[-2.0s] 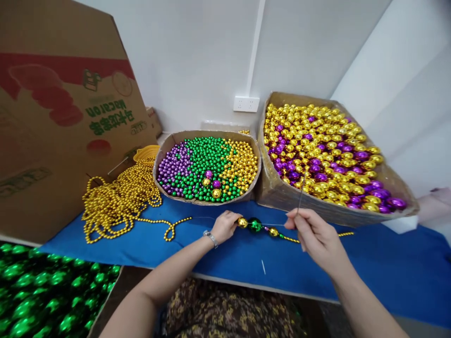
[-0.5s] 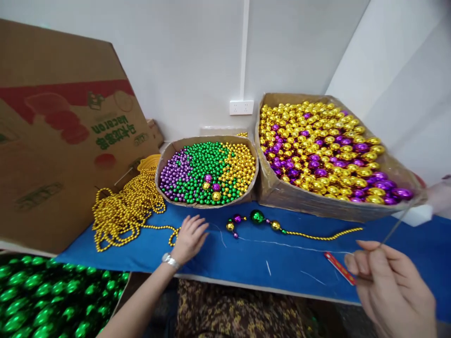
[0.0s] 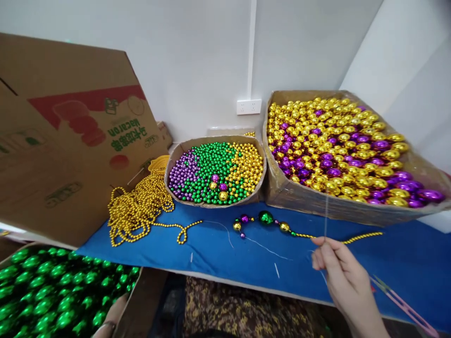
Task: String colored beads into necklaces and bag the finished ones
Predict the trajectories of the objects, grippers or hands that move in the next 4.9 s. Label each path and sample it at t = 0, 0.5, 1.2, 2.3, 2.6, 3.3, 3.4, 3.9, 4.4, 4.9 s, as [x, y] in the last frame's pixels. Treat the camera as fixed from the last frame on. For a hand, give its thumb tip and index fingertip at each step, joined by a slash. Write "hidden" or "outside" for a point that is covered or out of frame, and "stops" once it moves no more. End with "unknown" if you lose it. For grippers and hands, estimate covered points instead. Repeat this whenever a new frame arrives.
long beading needle with thread: [312, 237] [254, 240] [238, 252] [243, 254] [245, 256] [243, 245] [247, 246] [252, 237] [248, 232] [248, 233]
large green bead: hidden [142, 242] [210, 232] [225, 239] [226, 241] [240, 244] [247, 247] [256, 244] stops

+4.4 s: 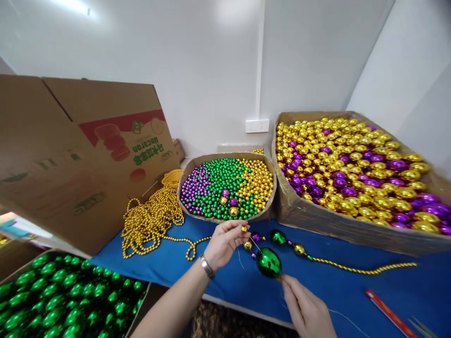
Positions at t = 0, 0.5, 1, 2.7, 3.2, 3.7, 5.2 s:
long beading needle with thread: [260, 251] [260, 252] [264, 269] [387, 246] [301, 239] [268, 250] [272, 261]
large green bead: [268, 262] [267, 263] [264, 270] [242, 254] stops
small gold bead: [245, 228] [245, 234] [256, 259] [255, 265] stops
medium purple bead: [233, 202] [233, 202] [233, 202] [233, 202] [237, 212] [242, 226] [253, 243]
left hand: [242, 227]/[245, 224] [245, 235]/[247, 228] [255, 251]/[255, 251] [236, 215]/[236, 208] [239, 202]/[240, 197] [240, 222]/[243, 215] [261, 250]/[258, 234]
right hand: [288, 288]/[279, 278] [287, 289]/[277, 278] [281, 284]/[274, 280] [367, 275]/[352, 267] [313, 277]/[303, 265] [291, 282]/[280, 269] [289, 281]/[278, 270]

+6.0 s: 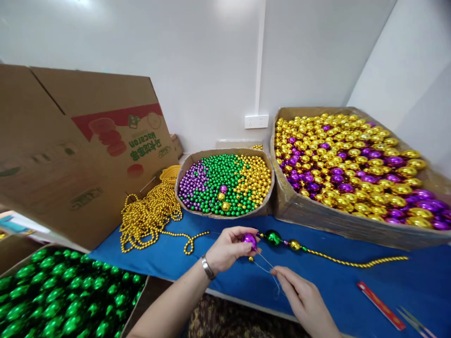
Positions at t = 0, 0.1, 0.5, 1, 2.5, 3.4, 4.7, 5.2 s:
long beading needle with thread: [266, 260] [265, 260] [266, 259] [266, 261] [257, 246] [259, 247] [259, 249] [261, 253]
medium purple bead: [249, 241] [249, 241] [249, 241] [249, 242] [266, 256] [267, 256] [264, 254] [268, 259]
small green bead: hidden hidden hidden hidden [237, 225] [256, 243] [255, 244] [258, 250]
medium gold bead: [225, 207] [225, 207] [225, 207] [225, 207] [225, 207] [225, 207] [243, 235] [242, 239]
left hand: [252, 246]/[256, 231] [254, 248]/[257, 231] [254, 248]/[256, 231] [255, 249]/[256, 232] [236, 223]/[240, 219] [244, 233]/[248, 222] [246, 241]/[245, 224] [250, 246]/[245, 230]

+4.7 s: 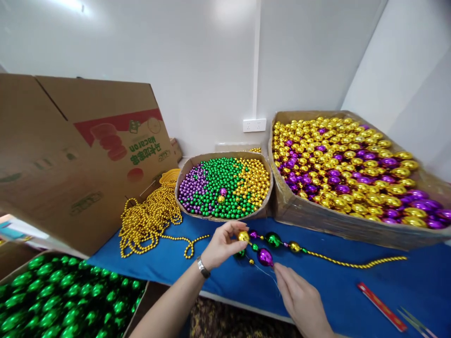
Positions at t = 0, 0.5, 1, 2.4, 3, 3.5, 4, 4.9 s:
medium purple bead: [265, 256] [268, 261] [265, 265] [264, 268] [261, 268] [267, 273] [266, 270] [272, 268]
small green bead: [255, 247] [258, 253] [256, 255] [255, 257] [255, 259] [261, 262] [257, 259] [261, 260]
medium gold bead: [243, 237] [243, 240] [240, 241] [240, 243] [245, 248] [253, 250] stops
left hand: [247, 243]/[245, 226] [250, 248]/[245, 232] [249, 251]/[242, 234] [247, 255]/[242, 233] [252, 260]/[248, 231] [204, 204]/[205, 199] [203, 197]/[203, 195] [242, 242]/[243, 233]
right hand: [280, 275]/[273, 265] [281, 274]/[274, 267] [277, 276]/[271, 272] [274, 279]/[269, 274] [267, 279]/[264, 272] [274, 278]/[268, 263] [273, 275]/[268, 262] [280, 273]/[275, 261]

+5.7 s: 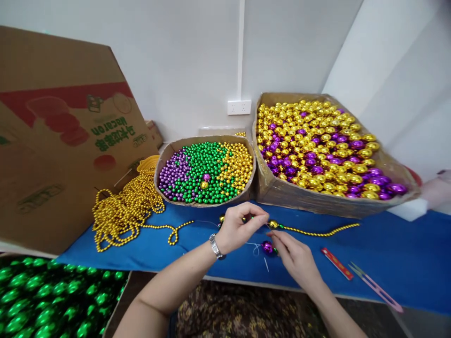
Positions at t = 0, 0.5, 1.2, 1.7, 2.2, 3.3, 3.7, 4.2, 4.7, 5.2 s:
long beading needle with thread: [265, 226] [346, 228] [381, 222] [326, 212] [289, 214] [224, 243] [227, 244] [228, 248] [240, 256] [243, 253]
medium purple bead: [268, 248] [231, 237] [194, 226] stops
large green bead: hidden hidden hidden hidden hidden [195, 225] [197, 224] [204, 233] [222, 247] [235, 249]
left hand: [267, 218]/[268, 215] [268, 252]/[266, 250] [193, 247]/[198, 232] unknown
right hand: [275, 236]/[267, 232] [343, 231]/[331, 226] [360, 222]/[355, 217] [313, 230]/[307, 222] [289, 240]/[282, 233] [247, 264]/[237, 255] [250, 266]/[240, 255] [250, 269]/[239, 258] [253, 270]/[243, 261] [257, 267]/[246, 262]

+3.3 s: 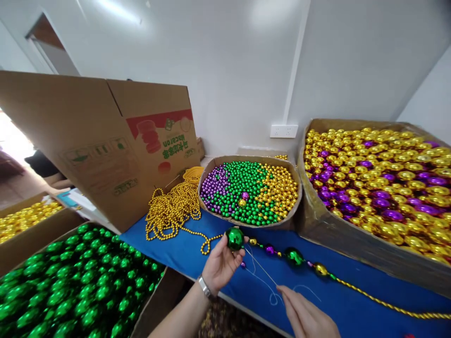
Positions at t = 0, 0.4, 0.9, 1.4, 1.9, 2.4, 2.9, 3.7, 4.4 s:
long beading needle with thread: [261, 268] [265, 270] [266, 275] [280, 290] [285, 287] [288, 270] [289, 260] [295, 275] [310, 269]
large green bead: [235, 238] [237, 238] [244, 249] [264, 270] [278, 277] [297, 283] [298, 273] [297, 279] [301, 287]
small gold bead: hidden hidden hidden hidden hidden hidden [273, 233] [284, 256] [294, 277]
left hand: [227, 232]/[239, 230] [230, 233]/[242, 233] [238, 246]/[244, 234] [264, 276]/[264, 250] [277, 285]/[279, 254] [265, 207]/[268, 206] [273, 230]/[277, 229] [292, 262]/[285, 243] [306, 263]/[308, 264]
right hand: [288, 302]/[276, 287] [293, 306]/[280, 289] [292, 310]/[278, 292] [296, 313]/[283, 297] [303, 312]/[289, 299] [318, 314]/[303, 299] [319, 305]/[307, 291] [317, 312]/[307, 296] [324, 299]/[314, 280]

